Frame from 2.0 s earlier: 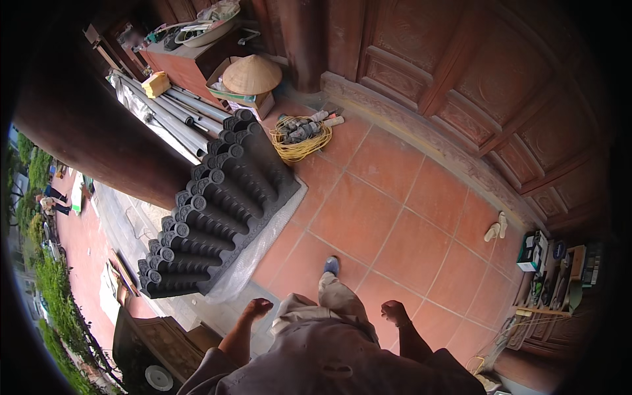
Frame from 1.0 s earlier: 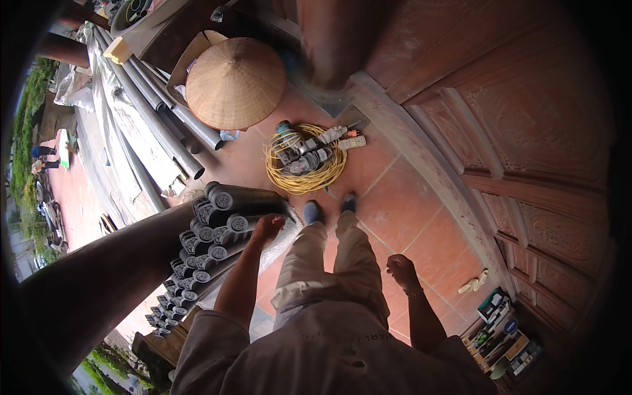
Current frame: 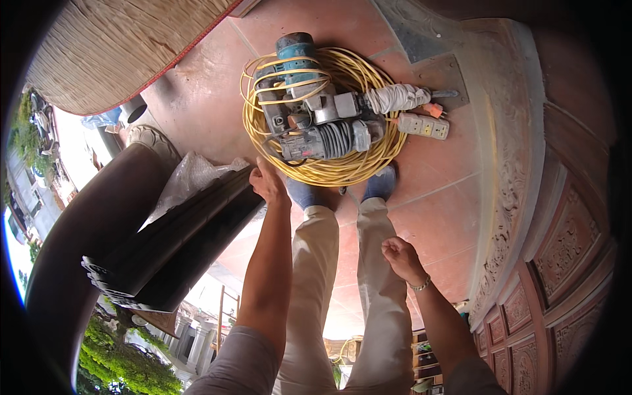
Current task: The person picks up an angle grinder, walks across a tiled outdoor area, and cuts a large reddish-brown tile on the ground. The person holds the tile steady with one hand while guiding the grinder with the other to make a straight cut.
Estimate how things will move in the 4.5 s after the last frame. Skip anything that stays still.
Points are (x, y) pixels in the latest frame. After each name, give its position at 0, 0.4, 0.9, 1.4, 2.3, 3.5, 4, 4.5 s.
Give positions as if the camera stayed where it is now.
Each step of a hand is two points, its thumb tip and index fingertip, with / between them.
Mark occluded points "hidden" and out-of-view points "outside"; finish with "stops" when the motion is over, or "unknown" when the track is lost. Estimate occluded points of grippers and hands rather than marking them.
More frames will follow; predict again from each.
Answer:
coiled yellow extension cord: (324, 128) (324, 128) (318, 131) (311, 140) (303, 141) (295, 121) stops
left hand: (261, 153)/(265, 164) (266, 158)/(285, 159) (261, 155)/(284, 140) (271, 150)/(288, 140) (261, 139)/(282, 127) outside/(315, 353) outside outside
right hand: (384, 250)/(383, 246) (373, 236)/(372, 233) (367, 233)/(367, 230) (336, 207)/(339, 188) (327, 180)/(329, 161) outside unknown

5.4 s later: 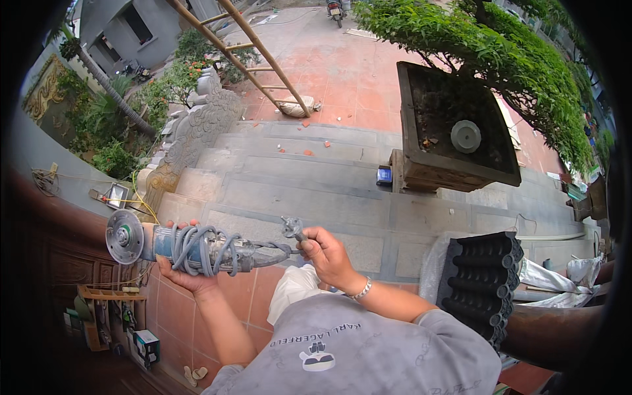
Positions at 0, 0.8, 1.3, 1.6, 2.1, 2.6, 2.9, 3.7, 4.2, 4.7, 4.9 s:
blue angle grinder with grey cord: (193, 249) (236, 80) (279, 55) (299, 59) (320, 55) (319, 55) (313, 47) (276, 29) (259, 25) (243, 25) (237, 25)
left hand: (157, 258)/(169, 224) (214, 78)/(227, 71) (263, 54)/(272, 50) (287, 56)/(295, 54) (313, 52)/(319, 52) (314, 51)/(318, 53) (307, 45)/(311, 45) (271, 29)/(273, 28) (254, 25)/(255, 25) (238, 26)/(240, 25) (233, 26)/(235, 25)
right hand: (301, 244)/(298, 241) (303, 69)/(293, 72) (310, 66)/(313, 62) (321, 67)/(324, 63) (337, 59)/(339, 49) (334, 57)/(333, 56) (327, 51)/(326, 52) (292, 25)/(291, 25) (274, 21)/(272, 21) (250, 20)/(249, 20) (244, 22)/(243, 22)

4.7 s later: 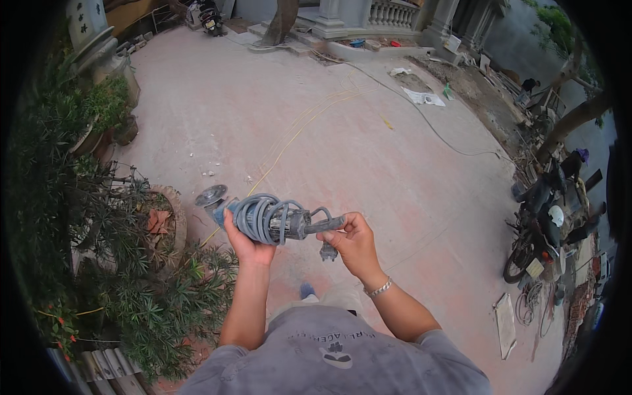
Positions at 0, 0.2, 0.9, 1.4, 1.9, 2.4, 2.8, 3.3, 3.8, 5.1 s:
blue angle grinder with grey cord: (262, 219) (260, 156) (219, 78) (197, 42) (181, 38) (173, 32) (174, 25) (168, 24) (163, 20) (144, 23)
left hand: (226, 207)/(249, 195) (231, 147)/(254, 140) (205, 75)/(215, 72) (188, 40)/(193, 39) (173, 36)/(176, 36) (167, 31)/(170, 31) (168, 23)/(172, 24) (163, 23)/(165, 24) (159, 20)/(161, 20) (143, 23)/(142, 24)
right hand: (326, 233)/(334, 209) (313, 161)/(320, 152) (250, 65)/(247, 66) (243, 45)/(240, 46) (246, 15)/(244, 16) (233, 11)/(231, 13) (221, 9)/(219, 11) outside (174, 18)/(173, 20) (153, 21)/(154, 21)

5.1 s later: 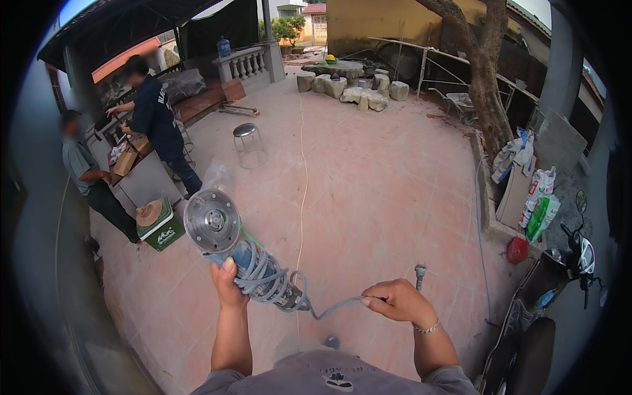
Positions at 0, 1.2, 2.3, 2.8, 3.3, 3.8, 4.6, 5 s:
blue angle grinder with grey cord: (252, 269) (284, 77) (251, 66) (227, 76) (221, 74) (237, 61) (254, 48) (262, 45)
left hand: (229, 263)/(235, 240) (274, 72)/(279, 72) (245, 63)/(247, 64) (222, 75)/(223, 74) (217, 72)/(218, 73) (232, 60)/(234, 60) (249, 47)/(253, 47) (258, 43)/(261, 43)
right hand: (366, 302)/(368, 300) (321, 85)/(320, 85) (282, 65)/(283, 66) (253, 61)/(253, 61) (249, 58)/(249, 58) (259, 54)/(259, 54) (260, 52)/(258, 54) (272, 47)/(271, 49)

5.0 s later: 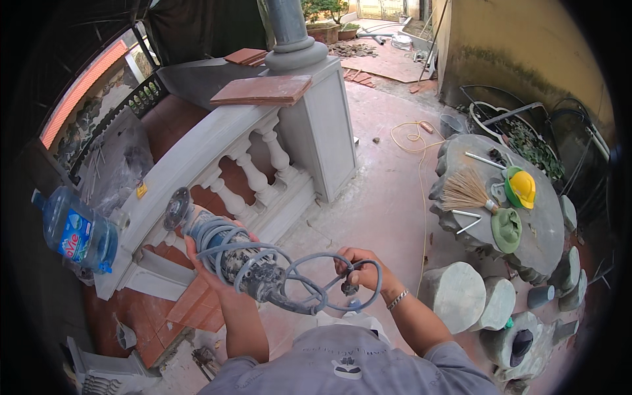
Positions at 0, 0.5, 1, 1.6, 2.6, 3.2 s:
blue angle grinder with grey cord: (229, 253) (305, 82) (354, 41) (358, 35) (349, 12) (353, 9)
left hand: (182, 240)/(222, 219) (280, 74)/(299, 64) (339, 32)/(347, 29) (351, 27)/(349, 30) (347, 8)/(343, 9) (349, 5)/(348, 6)
right hand: (348, 280)/(339, 268) (444, 127)/(430, 127) (435, 69)/(435, 75) (406, 37)/(405, 40) (377, 32)/(376, 35) (363, 18)/(362, 19)

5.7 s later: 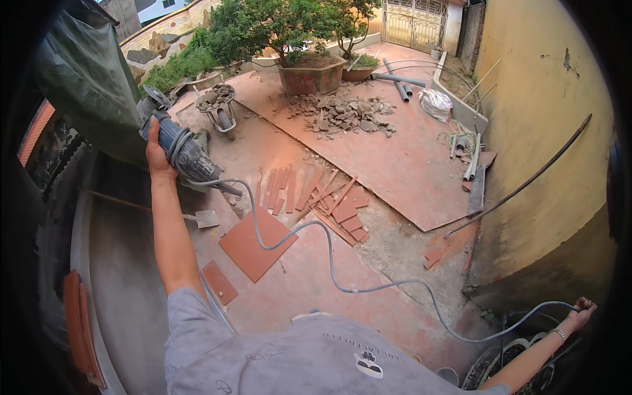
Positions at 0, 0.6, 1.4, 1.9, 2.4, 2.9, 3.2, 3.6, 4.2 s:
blue angle grinder with grey cord: (180, 148) (190, 163) (163, 175) (194, 166) (241, 149) (333, 173) (426, 263) (413, 332) (385, 338)
left hand: (151, 120)/(167, 116) (96, 139)/(158, 68) (114, 177)/(140, 140) (158, 156)/(177, 140) (219, 119)/(233, 117) (310, 140)/(339, 134) (432, 246)/(441, 236) (419, 316)/(417, 323) (387, 323)/(390, 332)

